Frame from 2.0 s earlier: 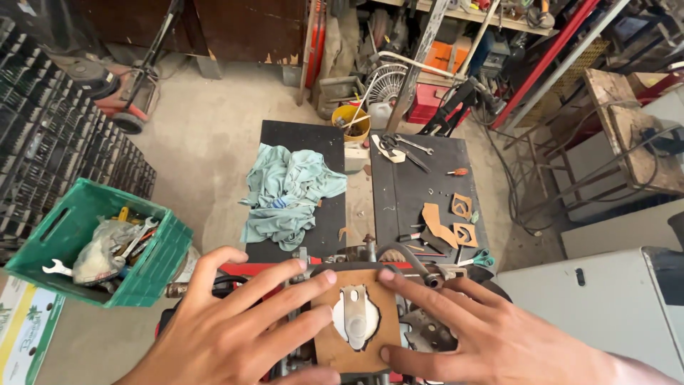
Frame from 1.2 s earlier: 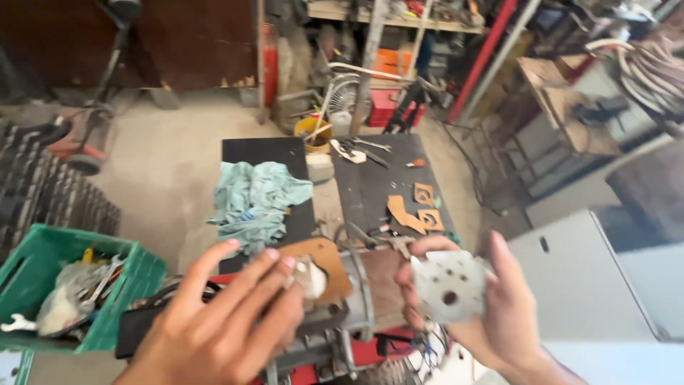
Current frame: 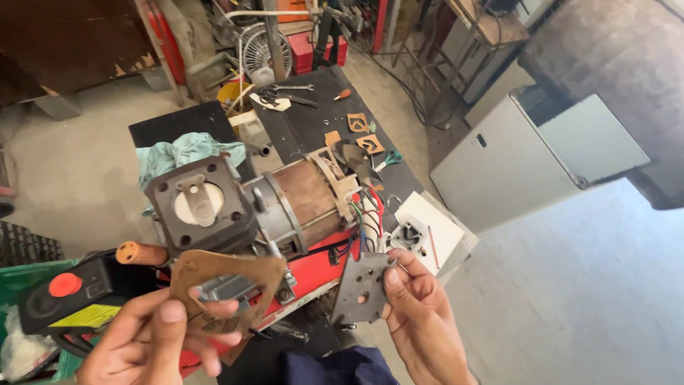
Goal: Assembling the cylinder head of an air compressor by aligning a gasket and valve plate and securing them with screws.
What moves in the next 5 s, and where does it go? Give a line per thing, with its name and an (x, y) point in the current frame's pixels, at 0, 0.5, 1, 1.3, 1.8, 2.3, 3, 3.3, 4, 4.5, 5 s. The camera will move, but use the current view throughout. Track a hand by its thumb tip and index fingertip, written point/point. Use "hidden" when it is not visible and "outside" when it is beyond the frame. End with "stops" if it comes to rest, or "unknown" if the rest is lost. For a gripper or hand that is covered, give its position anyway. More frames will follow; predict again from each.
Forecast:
brown paper gasket with printed stamp: (227, 291) (307, 311) (280, 299) (274, 285) (295, 310) (380, 377) (365, 319) (383, 317) (379, 306) (367, 311) (414, 332)
silver valve plate with holes: (363, 289) (371, 290) (348, 279) (328, 270) (378, 284) (386, 335) (365, 318) (384, 316) (403, 306) (447, 312) (423, 310)
left hand: (176, 294)/(197, 300) (276, 325)/(279, 326) (269, 331)/(268, 327) (281, 317)/(269, 292) (267, 324)/(269, 321) (359, 372)/(345, 375) (346, 325)/(339, 323) (371, 325)/(357, 302) (360, 317)/(352, 313) (345, 313)/(348, 305) (389, 317)/(398, 315)
right hand: (390, 273)/(385, 256) (390, 283)/(389, 264) (329, 319)/(305, 297) (296, 279)/(313, 287) (402, 215)/(341, 270) (411, 314)/(375, 305) (393, 322)/(384, 290) (410, 314)/(401, 298) (428, 301)/(417, 294) (468, 326)/(465, 322) (450, 334)/(449, 326)

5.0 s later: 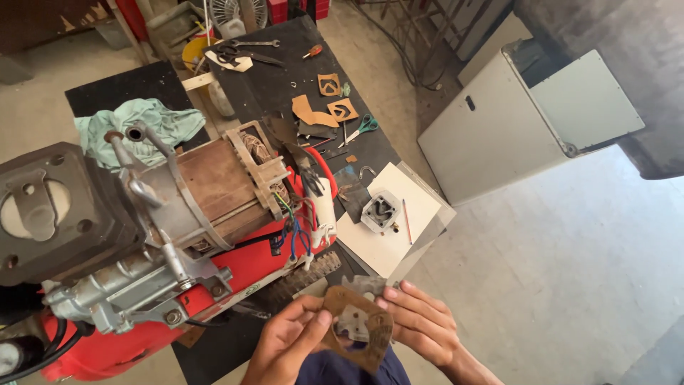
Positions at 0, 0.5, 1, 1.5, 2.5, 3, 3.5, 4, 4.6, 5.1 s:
brown paper gasket with printed stamp: (355, 327) (365, 355) (331, 322) (339, 318) (289, 322) (235, 352) (193, 367) (217, 348) stops
silver valve plate with holes: (361, 307) (340, 304) (355, 307) (339, 318) (289, 321) (235, 352) (191, 369) (217, 348) stops
left hand: (326, 312)/(341, 307) (332, 345)/(332, 346) (303, 321)/(303, 316) (315, 313)/(305, 318) (271, 326)/(277, 320) (210, 367)/(216, 359) (160, 379)/(171, 381) (183, 361)/(195, 365) (195, 354)/(200, 351) (197, 352)/(205, 353)
right hand: (387, 334)/(388, 325) (352, 306)/(356, 294) (399, 268)/(338, 278) (359, 270)/(299, 290) (297, 315)/(285, 308) (253, 331)/(246, 333) (212, 345)/(209, 360) (241, 318)/(244, 340) (227, 331)/(217, 324) (232, 328)/(222, 324)

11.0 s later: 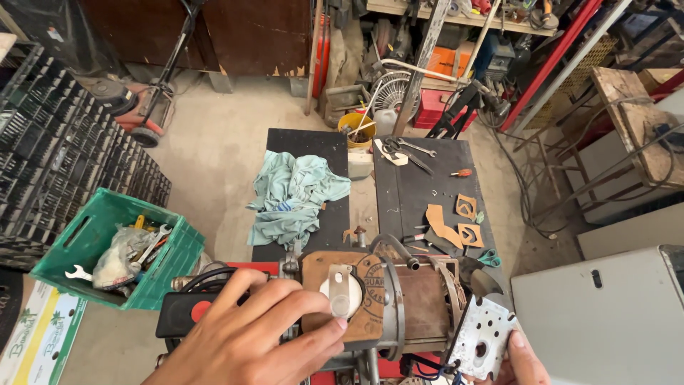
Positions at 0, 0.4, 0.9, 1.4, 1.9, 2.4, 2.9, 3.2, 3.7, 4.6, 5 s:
brown paper gasket with printed stamp: (342, 296) (339, 295) (337, 294) (331, 282) stops
silver valve plate with holes: (481, 338) (479, 338) (478, 337) (446, 366) outside outside (349, 289) (339, 292) (335, 284) (332, 279) (333, 279)
left hand: (334, 344)/(338, 331) (335, 347)/(337, 331) (329, 345)/(331, 330) (350, 377)/(379, 365) outside (407, 368)/(403, 355) (311, 349)/(311, 236) (309, 334)/(316, 247) (269, 270)/(310, 260) (291, 266)/(308, 257) (295, 270)/(307, 263)
right hand: (503, 346)/(505, 326) (506, 350)/(511, 330) (498, 353)/(510, 331) (463, 378)/(497, 366) outside outside/(404, 380) (373, 354)/(376, 231) (361, 346)/(357, 249) (371, 295)/(347, 275) (355, 281)/(363, 256) (355, 282)/(361, 258)

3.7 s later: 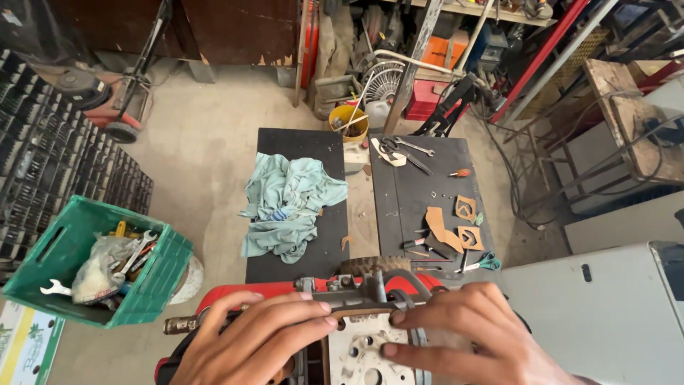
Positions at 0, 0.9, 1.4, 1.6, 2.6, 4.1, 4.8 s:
brown paper gasket with printed stamp: (358, 314) (358, 314) (358, 314) (358, 314) (358, 314) (358, 314) (361, 350)
silver valve plate with holes: (370, 358) (362, 345) (363, 343) (364, 346) (359, 348) (421, 358) (610, 318)
left hand: (290, 340)/(336, 321) (317, 337)/(334, 320) (322, 341)/(333, 326) (319, 337)/(336, 332) (322, 349)/(328, 329) outside/(341, 312) outside
right hand: (417, 378)/(383, 346) (385, 339)/(394, 312) (385, 340)/(391, 313) (405, 336)/(396, 325) (381, 339)/(390, 313) outside/(426, 319) (677, 345)/(558, 270)

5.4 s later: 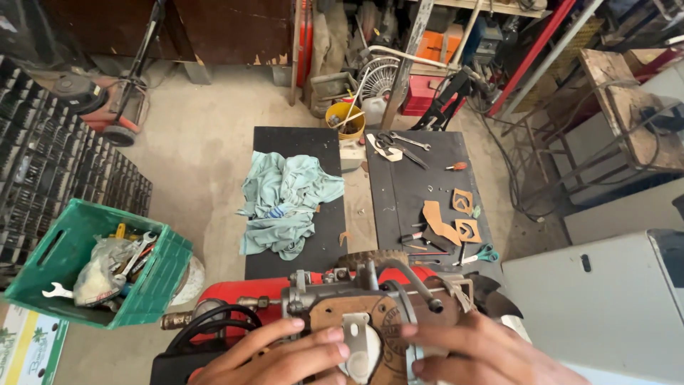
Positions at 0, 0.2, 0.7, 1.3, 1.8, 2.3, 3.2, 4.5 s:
brown paper gasket with printed stamp: (358, 342) (358, 344) (356, 346) (357, 347) (354, 348) (358, 345) (341, 314) (361, 324)
left hand: (336, 383)/(356, 370) (329, 384)/(336, 332) (320, 362)/(336, 341) (323, 368)/(339, 343) (313, 375)/(344, 341) (346, 363)/(359, 301) (331, 316)/(337, 315) (337, 332)/(358, 328)
right hand: outside/(417, 371) (421, 378)/(397, 336) (422, 380)/(392, 338) (418, 374)/(390, 343) (419, 370)/(383, 339) (417, 373)/(386, 336) outside/(392, 373) outside

